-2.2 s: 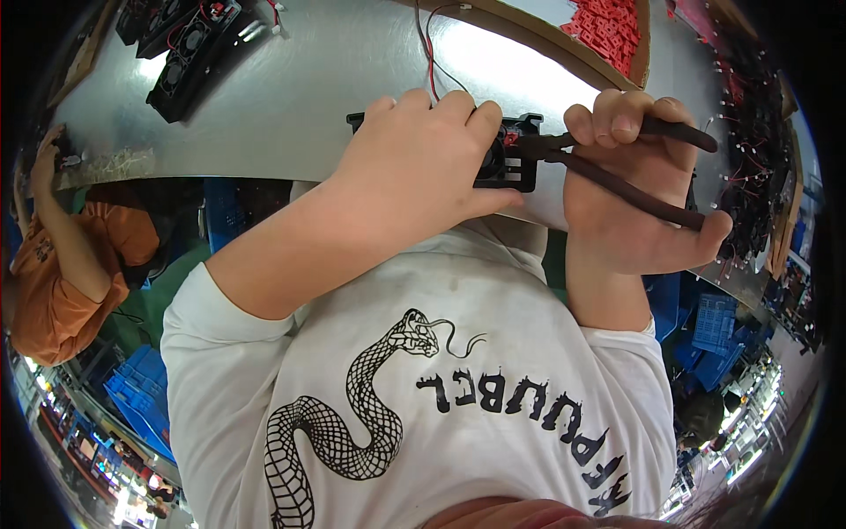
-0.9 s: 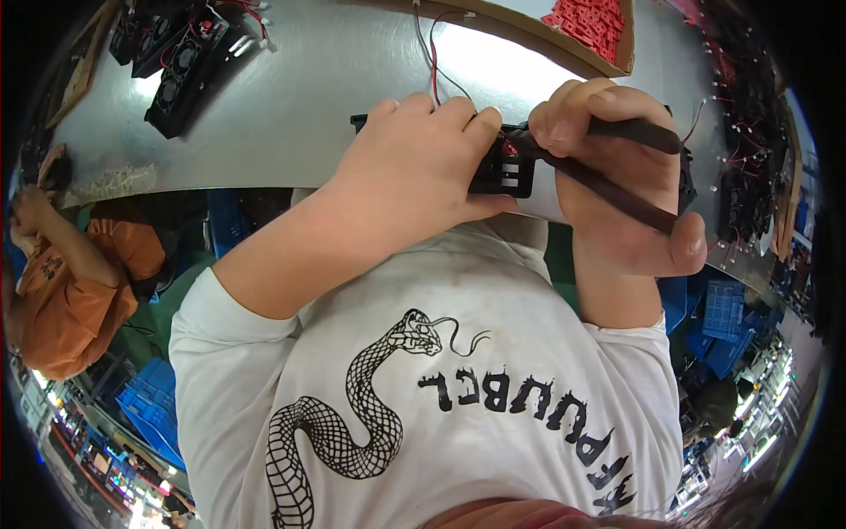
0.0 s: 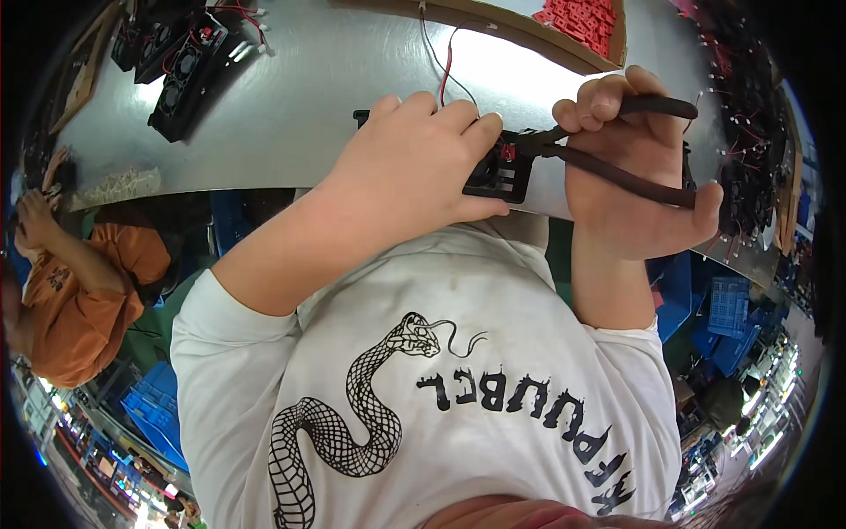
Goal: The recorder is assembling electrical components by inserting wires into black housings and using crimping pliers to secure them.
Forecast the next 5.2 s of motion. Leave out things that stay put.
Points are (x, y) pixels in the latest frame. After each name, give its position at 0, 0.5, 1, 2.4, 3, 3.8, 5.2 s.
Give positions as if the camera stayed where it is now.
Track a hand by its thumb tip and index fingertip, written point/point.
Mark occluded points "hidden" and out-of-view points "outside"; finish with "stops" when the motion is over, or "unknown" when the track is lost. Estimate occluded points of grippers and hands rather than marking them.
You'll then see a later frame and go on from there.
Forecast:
dark-handled pliers: (576, 155) (584, 154) (585, 199) (624, 170) (560, 102) stops
black fan housing with wires: (456, 156) (459, 156) (463, 156) (433, 136) hidden hidden hidden
black fan housing with wires: (687, 165) (687, 165) (687, 165) (687, 165) (675, 155) (429, 107) (428, 140)
left hand: (489, 202)/(485, 125) (495, 202)/(488, 128) (500, 201)/(490, 129) (461, 173)/(444, 97) (330, 33)/outside (385, 139)/(424, 51) (456, 201)/(455, 87)
right hand: (732, 219)/(647, 69) (739, 205)/(656, 76) (710, 325)/(674, 159) (723, 297)/(723, 173) (660, 172)/(684, 135) outside (493, 142)/(531, 128)

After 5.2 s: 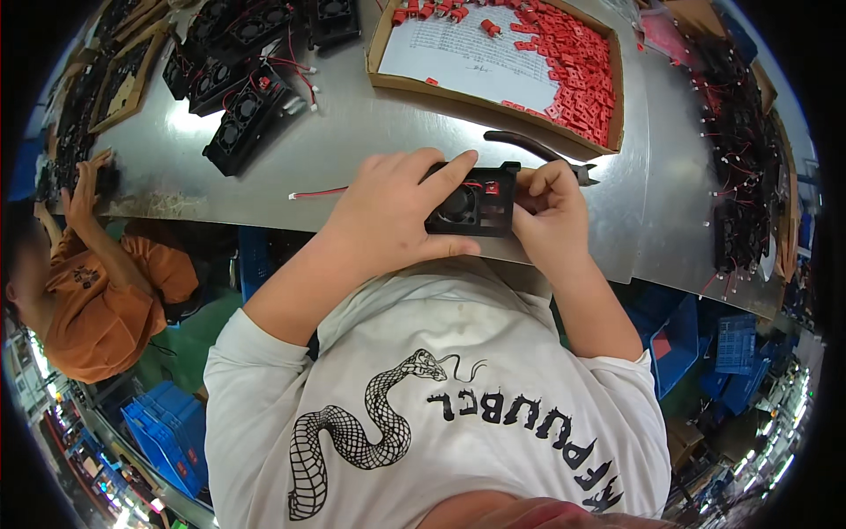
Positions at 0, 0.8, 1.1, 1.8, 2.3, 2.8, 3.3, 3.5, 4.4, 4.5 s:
black fan housing with wires: (447, 201) (403, 165) (401, 191) (438, 216) (453, 201) (449, 204) (438, 205) stops
red knob connector: (492, 188) (463, 197) (469, 198) (485, 202) (496, 187) (495, 187) (479, 193) (477, 193) hidden hidden
left hand: (468, 253)/(470, 157) (436, 210)/(413, 121) (430, 231)/(410, 138) (462, 272)/(456, 160) (474, 261)/(466, 148) (473, 260)/(461, 150) (448, 251)/(450, 164) (441, 246)/(449, 165) (449, 243)/(448, 170) (450, 242)/(447, 170)
right hand: (501, 202)/(532, 189) (488, 203)/(495, 175) (472, 204)/(474, 179) (484, 216)/(499, 208) (503, 200)/(524, 157) (489, 208)/(517, 177) (489, 207)/(510, 186) (490, 206)/(509, 178) (482, 199)/(479, 180) (483, 200)/(480, 182)

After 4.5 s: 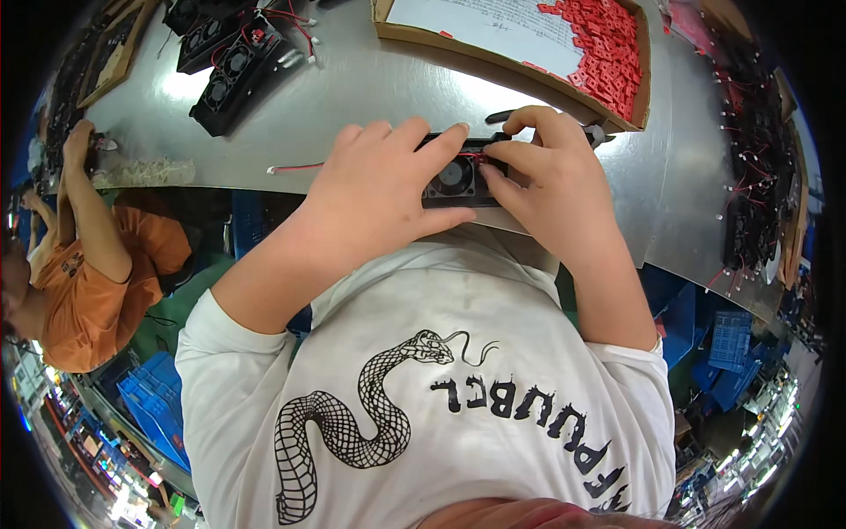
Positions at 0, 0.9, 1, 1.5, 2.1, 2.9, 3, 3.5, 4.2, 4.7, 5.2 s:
dark-handled pliers: (590, 134) (590, 134) (590, 134) (590, 134) (590, 134) (590, 134) (590, 134) (590, 134) (652, 163) (648, 179) (631, 173)
black fan housing with wires: (447, 172) (470, 166) (466, 164) (472, 168) (472, 169) (472, 170) (472, 171) (472, 170) (478, 151) (490, 170) (488, 180)
small flat red clip: hidden hidden hidden (527, 157) (510, 154) (508, 156) (511, 157) (509, 154) (519, 145) (531, 160) (529, 169)
left hand: (458, 212)/(459, 133) (481, 207)/(486, 130) stops
right hand: (497, 169)/(495, 149) (551, 62)/(544, 53) (560, 63)/(553, 53) (531, 169)/(531, 161) (524, 171)/(517, 154) (525, 169)/(521, 157) (525, 170)/(523, 159) (525, 178)/(524, 162) (701, 154)/(649, 104) (733, 180)/(647, 154) (716, 187)/(627, 158)

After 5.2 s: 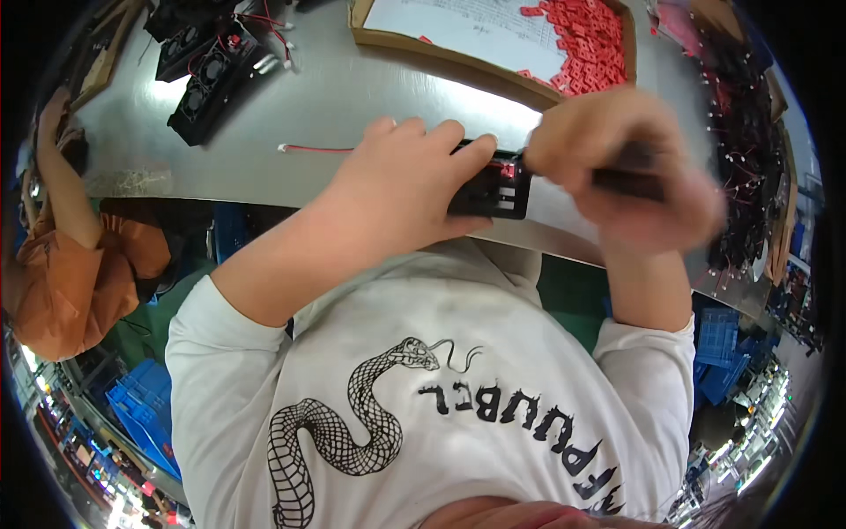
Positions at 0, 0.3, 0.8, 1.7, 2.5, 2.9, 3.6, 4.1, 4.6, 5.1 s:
dark-handled pliers: (615, 180) (586, 176) (600, 179) (597, 180) (621, 197) (607, 195) (618, 167) stops
black fan housing with wires: (465, 183) (472, 180) (473, 180) (469, 187) (468, 190) (469, 186) (452, 178) (441, 168) (467, 225) (448, 246)
small flat red clip: (508, 171) (514, 172) (514, 172) (506, 174) (504, 178) (506, 173) (490, 164) (479, 155) (521, 209) hidden
left hand: (468, 214)/(483, 150) (475, 214)/(486, 145) (477, 216)/(489, 150) (470, 217)/(483, 148) (469, 216)/(483, 147) (472, 225)/(491, 153) (454, 215)/(472, 137) (450, 207)/(468, 126) (467, 297)/(513, 153) (430, 367)/(457, 172)
right hand: (707, 198)/(611, 165) (671, 165)/(573, 149) (697, 199)/(595, 168) (651, 184)/(594, 155) (692, 219)/(597, 187) (722, 249)/(628, 194) (535, 176)/(539, 130) (502, 179)/(498, 162) (515, 241)/(517, 198) (500, 307)/(539, 233)

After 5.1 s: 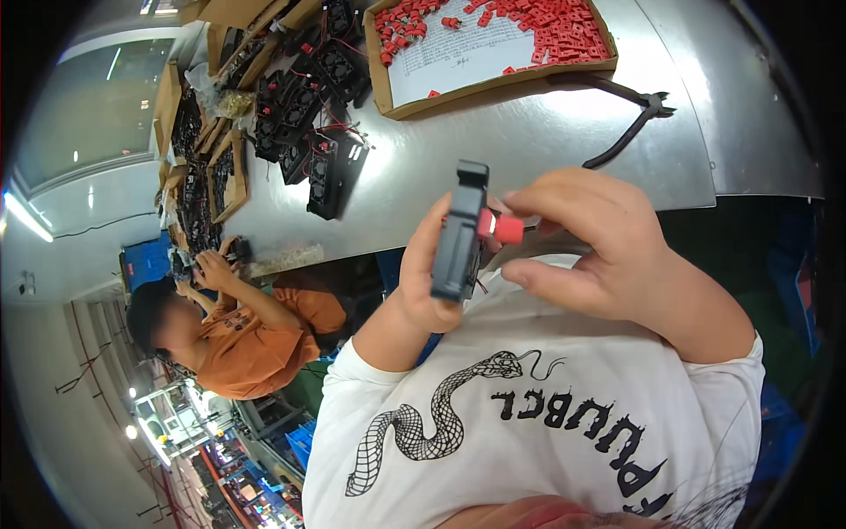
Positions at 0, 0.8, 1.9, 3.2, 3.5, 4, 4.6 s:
black fan housing with wires: (459, 235) (475, 182) (504, 211) (510, 206) (511, 211) (501, 208) (493, 200)
red knob connector: (504, 229) (492, 96) (530, 132) (537, 176) (542, 190) hidden hidden
left hand: (439, 315)/(473, 184) (408, 124)/(500, 135) (462, 166)/(528, 172) (517, 271)/(492, 159) (522, 283)/(502, 168) (517, 259)/(487, 164) (507, 229)/(484, 159)
right hand: (518, 271)/(503, 199) (556, 110)/(522, 63) (536, 144)/(529, 118) (521, 188)/(516, 182) (531, 202)/(525, 182) (531, 191)/(515, 174) (541, 145)/(524, 125)

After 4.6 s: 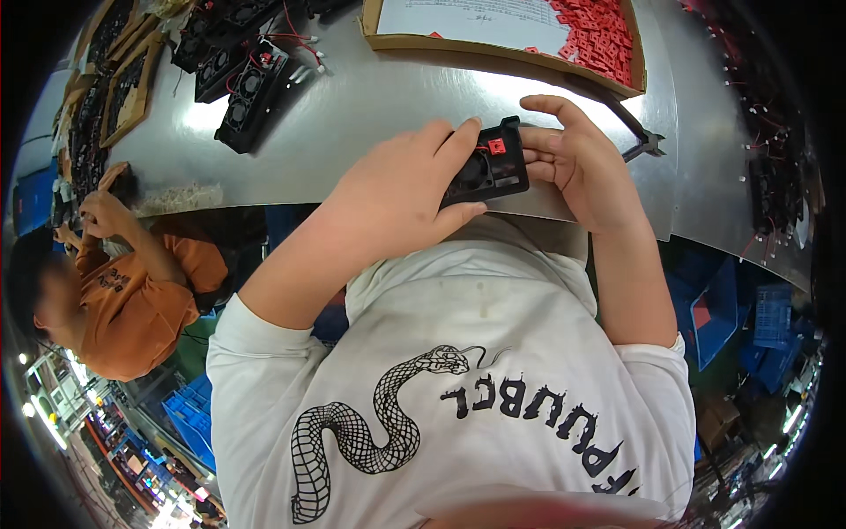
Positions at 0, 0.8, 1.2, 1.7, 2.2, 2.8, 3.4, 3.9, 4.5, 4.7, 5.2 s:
dark-handled pliers: (634, 132) (634, 132) (594, 124) (602, 115) (564, 126) (589, 111) (594, 132) (583, 145) (603, 140) (528, 120) (579, 163)
black fan housing with wires: (468, 172) (467, 157) (469, 148) (486, 155) (488, 157) (487, 156) (489, 164) (492, 160) (493, 160) (492, 182) (500, 172)
small flat red clip: (497, 147) (501, 136) (504, 134) (516, 135) (518, 141) (515, 137) (517, 144) (519, 139) (519, 138) (523, 143) (533, 157)
left hand: (474, 208)/(473, 124) (456, 186)/(469, 122) (448, 176)/(469, 122) (450, 171)/(482, 126) (454, 167)/(480, 131) (459, 164)/(481, 127) (462, 170)/(480, 133) (455, 171)/(481, 131) (459, 168)/(485, 127) (476, 182)/(504, 149) (475, 167)/(495, 141)
right hand: (546, 135)/(523, 106) (594, 166)/(618, 81) (593, 140)/(611, 93) (705, 103)/(575, 105) (704, 111)/(569, 108) (656, 89)/(567, 103) (702, 132)/(569, 105) (739, 168)/(625, 55) (722, 144)/(583, 79) (604, 41)/(509, 172) (726, 243)/(601, 89)

